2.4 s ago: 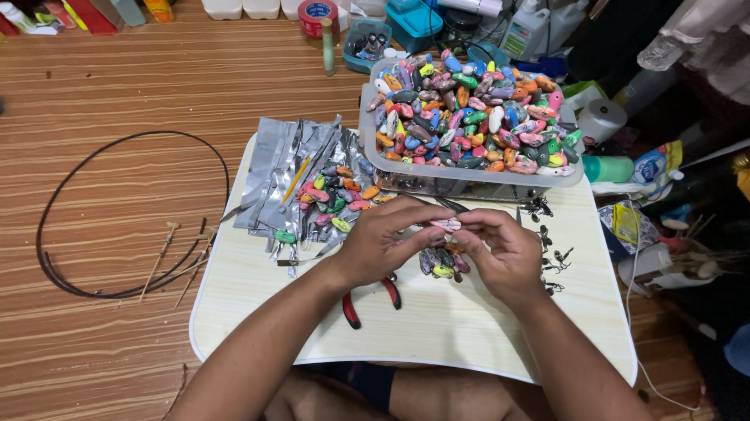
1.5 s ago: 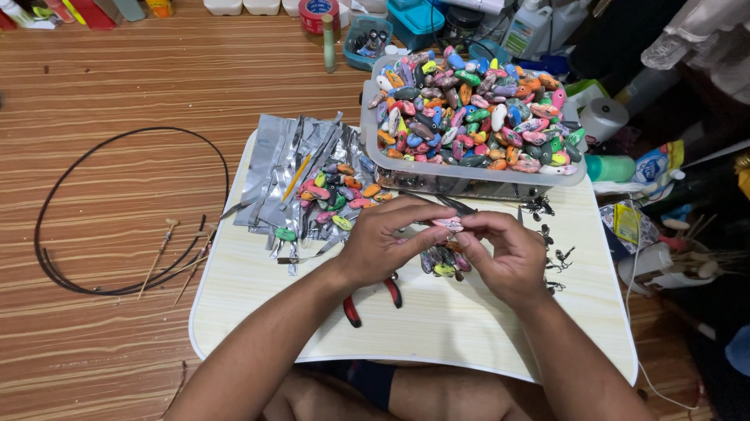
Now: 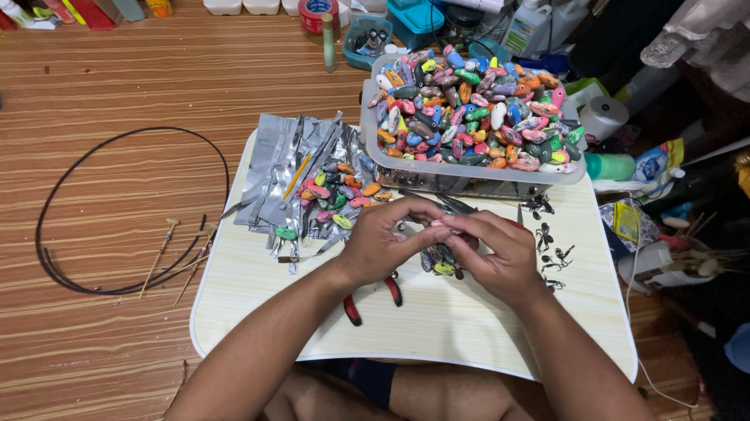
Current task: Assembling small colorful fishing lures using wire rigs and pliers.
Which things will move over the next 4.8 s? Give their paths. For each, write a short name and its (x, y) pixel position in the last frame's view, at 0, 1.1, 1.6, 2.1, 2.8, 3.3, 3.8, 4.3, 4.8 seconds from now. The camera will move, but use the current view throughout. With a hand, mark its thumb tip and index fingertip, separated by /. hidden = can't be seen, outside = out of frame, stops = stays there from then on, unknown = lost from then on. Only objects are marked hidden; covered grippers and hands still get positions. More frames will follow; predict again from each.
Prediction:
pink and white fishing lure: (439, 225) (438, 210) (436, 205) (435, 203) (432, 214) (436, 213) (437, 216) (438, 216) (445, 223)
red-handled long-nose pliers: (459, 206) (459, 206) hidden hidden (484, 219) (511, 222) (492, 230) (490, 233) (492, 239)
left hand: (445, 236)/(441, 218) (433, 215)/(434, 197) (426, 208)/(431, 190) (422, 205)/(428, 185) (440, 232)/(436, 197) (441, 235)/(442, 199) (440, 237)/(444, 199) (442, 239)/(447, 201) (446, 243)/(449, 200)
right hand: (445, 236)/(447, 217) (444, 238)/(449, 206) (446, 237)/(453, 204) (450, 236)/(455, 209) (494, 238)/(491, 216) (503, 237)/(498, 238) (492, 245)/(489, 224) (494, 245)/(489, 227) (496, 246)/(506, 244)

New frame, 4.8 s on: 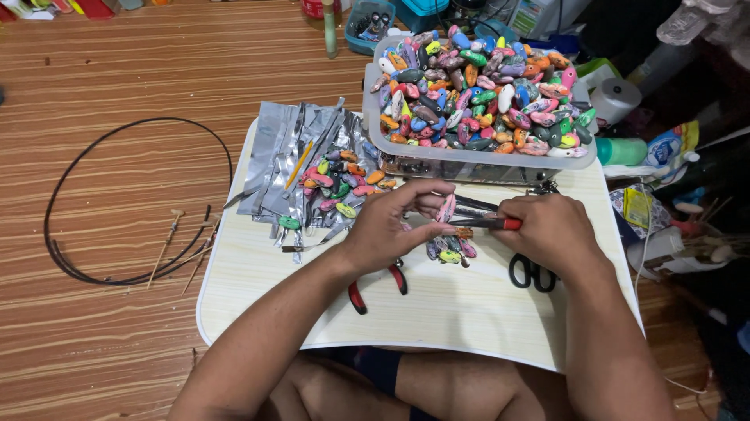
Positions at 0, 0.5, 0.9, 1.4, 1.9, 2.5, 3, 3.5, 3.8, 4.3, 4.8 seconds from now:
pink and white fishing lure: (446, 208) (451, 214) (452, 214) (432, 196) (433, 195) (441, 190) (442, 194) (451, 202) stops
red-handled long-nose pliers: (495, 223) (492, 227) (491, 225) (504, 200) (492, 203) (490, 202) (529, 203) stops
left hand: (447, 228)/(450, 184) (450, 233)/(446, 191) (457, 230)/(461, 191) (442, 211)/(439, 179) (440, 210)/(439, 178) (427, 197)/(444, 174) (437, 205)/(439, 181) (447, 213)/(451, 192) stops
right hand: (500, 232)/(510, 229) (499, 235)/(513, 241) (492, 233)/(507, 237) (514, 216)/(517, 206) (501, 221)/(509, 204) (495, 220)/(504, 200) (470, 209)/(474, 188) (464, 214)/(465, 195) (465, 215)/(465, 195) (461, 218)/(464, 197) (454, 225)/(459, 192)

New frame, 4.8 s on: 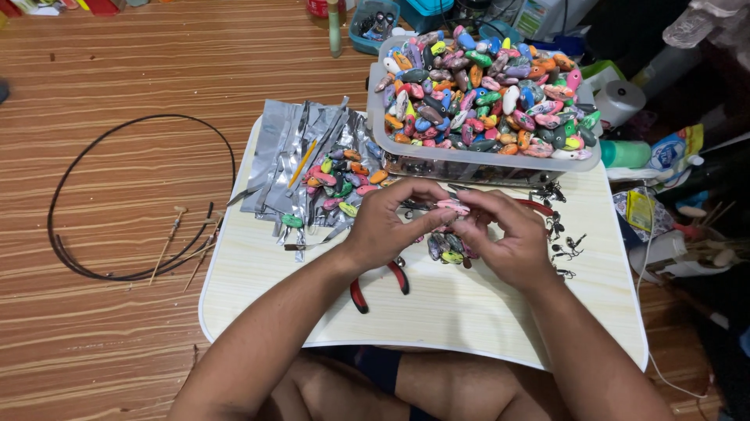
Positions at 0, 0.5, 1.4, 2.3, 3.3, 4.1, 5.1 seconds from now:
pink and white fishing lure: (452, 207) (448, 210) (449, 203) (414, 226) (421, 229) stops
black wire hook rig: hidden hidden hidden hidden hidden (565, 222) (504, 202)
left hand: (450, 217)/(446, 196) (448, 215)/(443, 200) (449, 213)/(443, 192) (408, 227)/(408, 221) (418, 218)/(423, 208) (433, 215)/(433, 208) (446, 229)/(459, 194)
right hand: (456, 227)/(462, 194) (461, 220)/(466, 205) (460, 225)/(469, 200) (469, 207)/(473, 185) (580, 232)/(585, 235) (577, 221)/(573, 214) (517, 207)/(510, 193)

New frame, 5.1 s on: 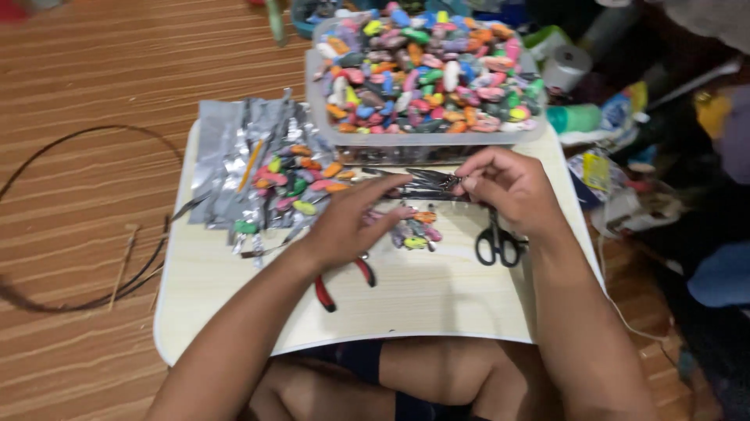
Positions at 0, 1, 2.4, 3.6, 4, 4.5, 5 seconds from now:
black wire hook rig: (456, 182) (423, 178) (441, 183) (444, 169) (421, 177) (405, 187) (418, 184)
black wire hook rig: hidden (401, 177) (390, 180) (361, 173) hidden hidden hidden
left hand: (399, 216)/(408, 178) (384, 180)/(393, 166) (376, 181)/(378, 163) (356, 185)/(354, 179) (358, 176)/(360, 168) (374, 183)/(381, 173) (363, 172)/(361, 166)
right hand: (468, 186)/(461, 172) (443, 183)/(441, 184) (462, 166)/(456, 168) (452, 174)/(455, 161) (426, 184)/(427, 171) (417, 190)/(414, 183) (425, 187)/(422, 179)

